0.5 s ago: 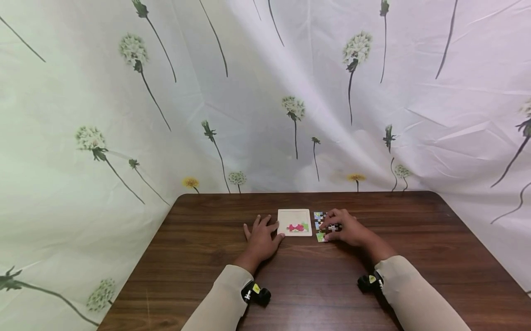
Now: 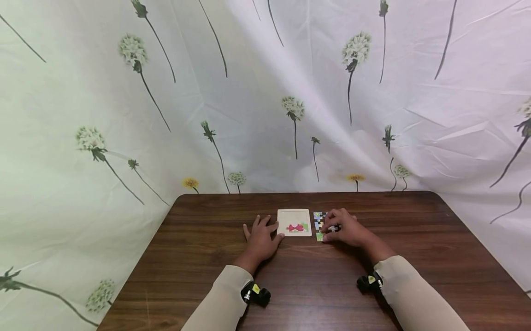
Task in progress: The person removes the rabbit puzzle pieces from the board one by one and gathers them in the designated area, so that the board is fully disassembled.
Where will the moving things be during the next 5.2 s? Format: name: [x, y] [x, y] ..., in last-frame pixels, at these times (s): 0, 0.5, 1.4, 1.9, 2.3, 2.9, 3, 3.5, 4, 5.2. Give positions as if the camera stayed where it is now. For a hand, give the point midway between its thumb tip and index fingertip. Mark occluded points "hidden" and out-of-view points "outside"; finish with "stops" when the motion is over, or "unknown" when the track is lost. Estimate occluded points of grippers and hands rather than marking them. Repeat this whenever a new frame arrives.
right hand: [311, 236] [307, 230] [296, 223] [291, 222] stops

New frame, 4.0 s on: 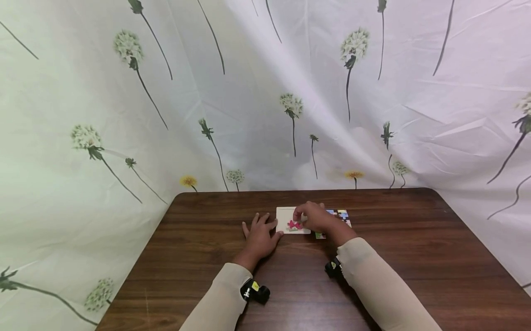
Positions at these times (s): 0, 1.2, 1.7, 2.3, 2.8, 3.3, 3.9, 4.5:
pink-red puzzle piece: [294, 225] [296, 224] [303, 224] [322, 224] [328, 226] [331, 228] [333, 232] [331, 234]
right hand: [288, 224] [289, 220] [298, 220] [314, 221] [321, 223] [325, 225] [324, 229] [325, 234]

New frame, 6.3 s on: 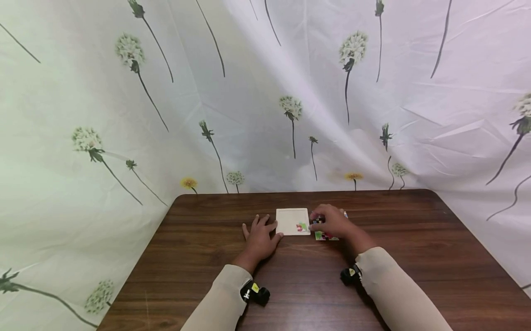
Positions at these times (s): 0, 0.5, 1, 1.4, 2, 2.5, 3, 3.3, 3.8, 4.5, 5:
green and pink corner puzzle piece: [302, 227] [302, 227] [302, 228] [302, 227] [301, 225] [304, 223] [315, 224] [324, 221] [334, 223] [344, 228] [348, 234]
right hand: [299, 224] [293, 226] [292, 228] [293, 226] [293, 224] [295, 222] [306, 221] [314, 221] [326, 222] [335, 225] [339, 231]

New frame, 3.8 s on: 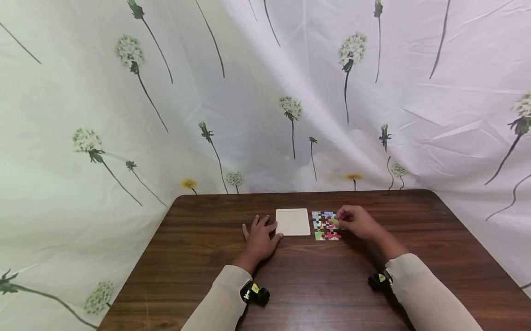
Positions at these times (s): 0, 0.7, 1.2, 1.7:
green and pink corner puzzle piece: [334, 223] [343, 228] [347, 234] [348, 236]
right hand: [326, 222] [335, 225] [339, 231] [340, 234]

